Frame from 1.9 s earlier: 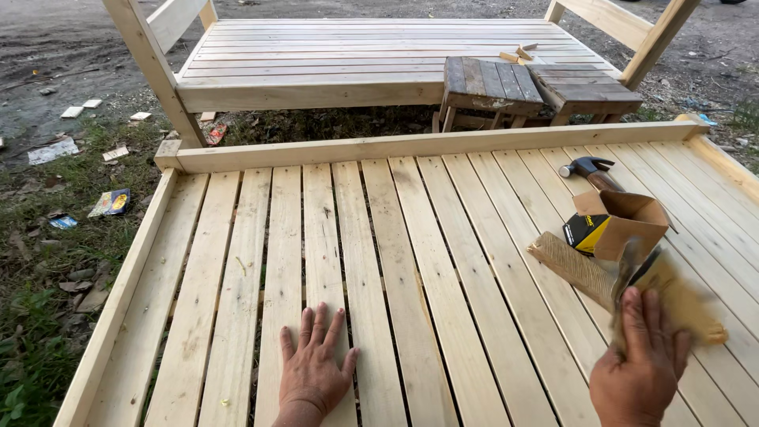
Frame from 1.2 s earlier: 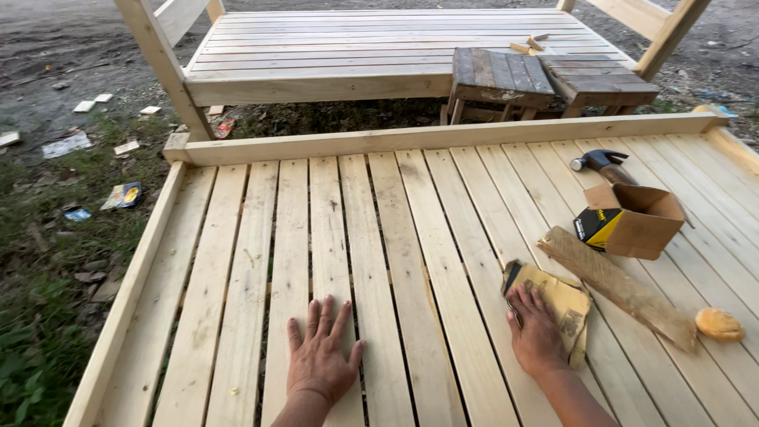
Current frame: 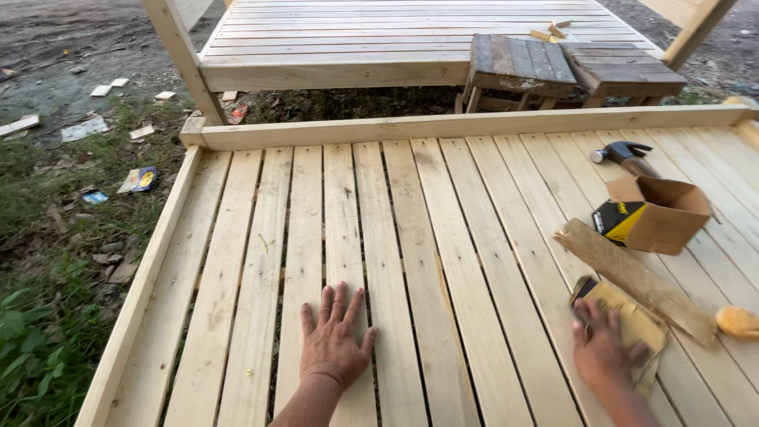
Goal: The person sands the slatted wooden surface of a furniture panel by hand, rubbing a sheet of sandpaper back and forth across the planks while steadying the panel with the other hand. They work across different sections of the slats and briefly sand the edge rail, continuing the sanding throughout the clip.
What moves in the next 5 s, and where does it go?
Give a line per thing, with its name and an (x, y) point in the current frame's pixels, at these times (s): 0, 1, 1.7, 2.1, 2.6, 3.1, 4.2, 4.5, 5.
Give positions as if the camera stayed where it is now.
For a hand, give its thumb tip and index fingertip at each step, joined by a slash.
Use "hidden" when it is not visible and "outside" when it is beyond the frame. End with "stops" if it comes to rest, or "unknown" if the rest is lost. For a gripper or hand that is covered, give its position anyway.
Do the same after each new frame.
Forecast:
folded tan-backed sandpaper sheet: (620, 332) (665, 363) (546, 296) (498, 325) (453, 362) (414, 371) (376, 350) (389, 275) (409, 296)
left hand: (374, 327)/(358, 289) (376, 330)/(360, 292) (376, 326)/(358, 289) (378, 325)/(361, 287) (379, 317)/(363, 280) (360, 303)/(353, 268) (283, 313)/(266, 279) (281, 315)/(266, 283) (281, 318)/(266, 286)
right hand: (569, 320)/(578, 293) (602, 344)/(618, 316) (502, 292)/(505, 268) (462, 339)/(456, 311) (422, 390)/(409, 357) (377, 360)/(365, 353) (336, 349)/(326, 323) (351, 293)/(350, 269) (373, 305)/(369, 280)

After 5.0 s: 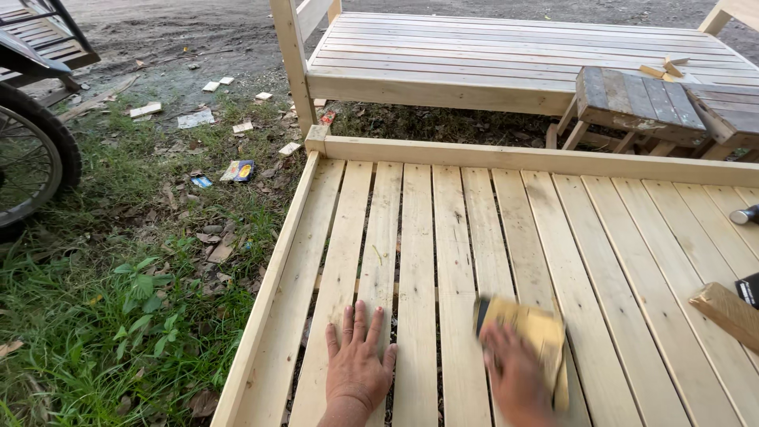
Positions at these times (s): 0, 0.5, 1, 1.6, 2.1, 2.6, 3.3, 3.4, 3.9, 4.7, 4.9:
folded tan-backed sandpaper sheet: (522, 344) (533, 377) (565, 405) (471, 399) (446, 382) (442, 368) (450, 361) (456, 354) (433, 312) (335, 352) (313, 375)
left hand: (393, 345)/(377, 308) (393, 348)/(377, 311) (395, 349)/(378, 312) (391, 345)/(382, 311) (382, 346)/(375, 310) (388, 347)/(370, 312) (384, 323)/(377, 299) (403, 316)/(389, 288) (406, 320)/(407, 315) (357, 388)/(362, 350) (336, 403)/(344, 367)
right hand: (479, 346)/(477, 318) (482, 378)/(482, 351) (506, 397)/(507, 372) (442, 384)/(433, 353) (418, 412)/(403, 376) (407, 405)/(400, 356) (447, 360)/(446, 357) (472, 343)/(458, 340) (466, 325)/(456, 312) (415, 375)/(419, 340) (415, 376)/(419, 340)

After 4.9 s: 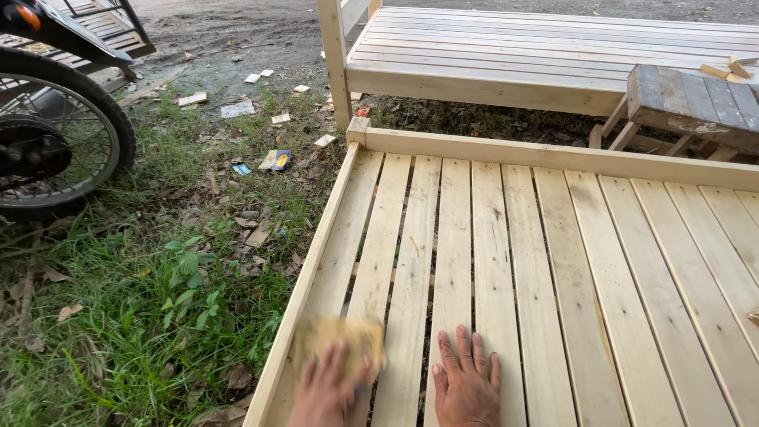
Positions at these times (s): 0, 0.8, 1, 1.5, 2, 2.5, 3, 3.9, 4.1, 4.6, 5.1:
folded tan-backed sandpaper sheet: (339, 353) (339, 301) (331, 336) (316, 365) outside (329, 331) (325, 304) (313, 355) stops
left hand: (360, 383)/(369, 349) (352, 336)/(358, 307) (342, 379)/(352, 341) (329, 398)/(332, 358) outside/(332, 417) (349, 360)/(347, 325) (346, 322)/(349, 306) (331, 390)/(330, 384) stops
right hand: (438, 365)/(444, 330) (442, 367)/(445, 330) (447, 381)/(449, 342) (449, 387)/(452, 346) (449, 389)/(453, 348) (450, 392)/(451, 352) (447, 395)/(450, 353) (423, 377)/(432, 351) (386, 363)/(386, 335) (362, 345)/(349, 345) (351, 342)/(346, 340)

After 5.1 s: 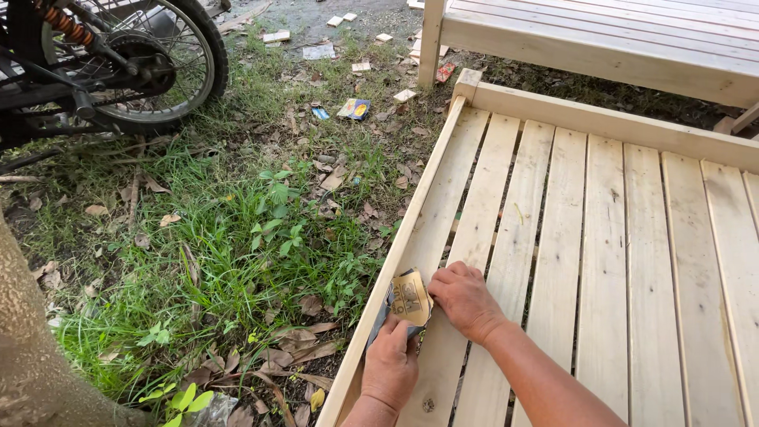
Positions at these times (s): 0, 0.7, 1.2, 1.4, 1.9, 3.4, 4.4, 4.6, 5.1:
folded tan-backed sandpaper sheet: (404, 304) (404, 304) (404, 305) (405, 306) (403, 301) (411, 259) (406, 277) (388, 318) (423, 242)
left hand: (414, 339)/(412, 333) (414, 341)/(413, 335) (414, 343)/(412, 335) (414, 342)/(412, 335) (413, 336)/(413, 325) (432, 290)/(435, 287) (419, 311)/(430, 297) (399, 359)/(410, 343) (445, 271)/(450, 265)
right hand: (436, 298)/(432, 295) (438, 290)/(435, 275) (437, 283)/(436, 281) (441, 268)/(441, 267) (491, 283)/(509, 261) (499, 314)/(524, 289) stops

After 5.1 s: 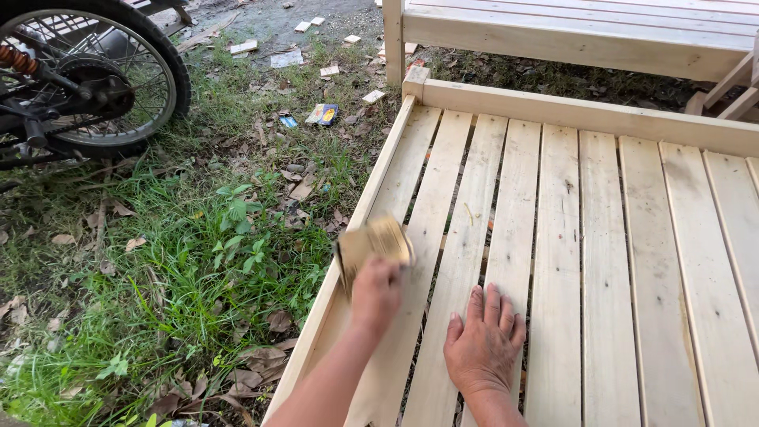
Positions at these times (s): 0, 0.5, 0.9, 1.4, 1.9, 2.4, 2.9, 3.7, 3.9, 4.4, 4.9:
folded tan-backed sandpaper sheet: (374, 250) (397, 233) (401, 275) (405, 276) (405, 256) (412, 240) (395, 268) (403, 247) (385, 326) (402, 312) (407, 275)
left hand: (398, 279)/(403, 273) (419, 256)/(420, 255) (417, 303)/(420, 299) (422, 300)/(423, 300) (423, 293)/(435, 269) (427, 271)/(436, 236) (421, 301)/(424, 262) (431, 276)/(436, 241) (409, 351)/(427, 310) (422, 339)/(434, 297) (432, 305)/(433, 263)
right hand: (456, 318)/(481, 290) (456, 319)/(482, 290) (456, 319)/(481, 291) (456, 320)/(480, 289) (456, 320)/(480, 288) (457, 321)/(481, 288) (458, 319)/(482, 289) (457, 319)/(481, 287) (457, 319)/(482, 289) (463, 321)/(481, 293) (490, 344)/(507, 306)

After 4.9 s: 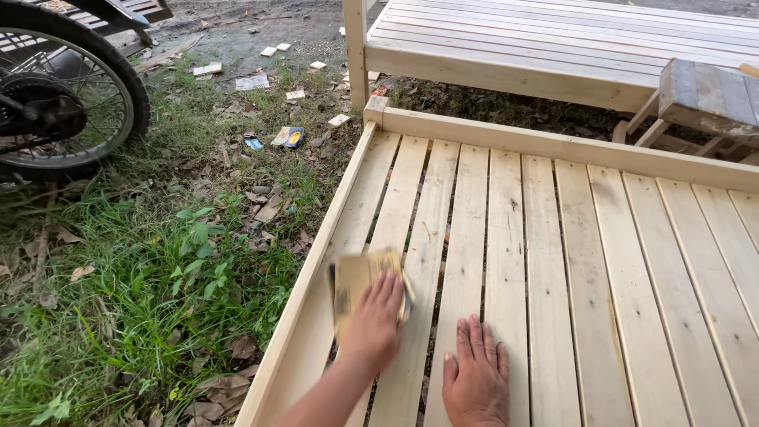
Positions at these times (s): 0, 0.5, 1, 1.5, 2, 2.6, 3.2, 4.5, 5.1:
folded tan-backed sandpaper sheet: (370, 293) (358, 261) (364, 259) (356, 304) (367, 354) (360, 346) (359, 342) (364, 310) (367, 320)
left hand: (395, 321)/(395, 280) (388, 286)/(390, 246) (391, 284)/(392, 250) (384, 337)/(382, 291) (377, 388)/(395, 341) (380, 380)/(389, 327) (373, 376)/(383, 325) (384, 335)/(388, 296) (389, 344)/(390, 304)
right hand: (450, 355)/(464, 318) (446, 355)/(462, 317) (447, 355)/(463, 317) (430, 349)/(461, 309) (429, 348)/(461, 307) (429, 349)/(460, 308) (428, 348)/(460, 308) (429, 346)/(460, 308) (438, 346)/(459, 308)

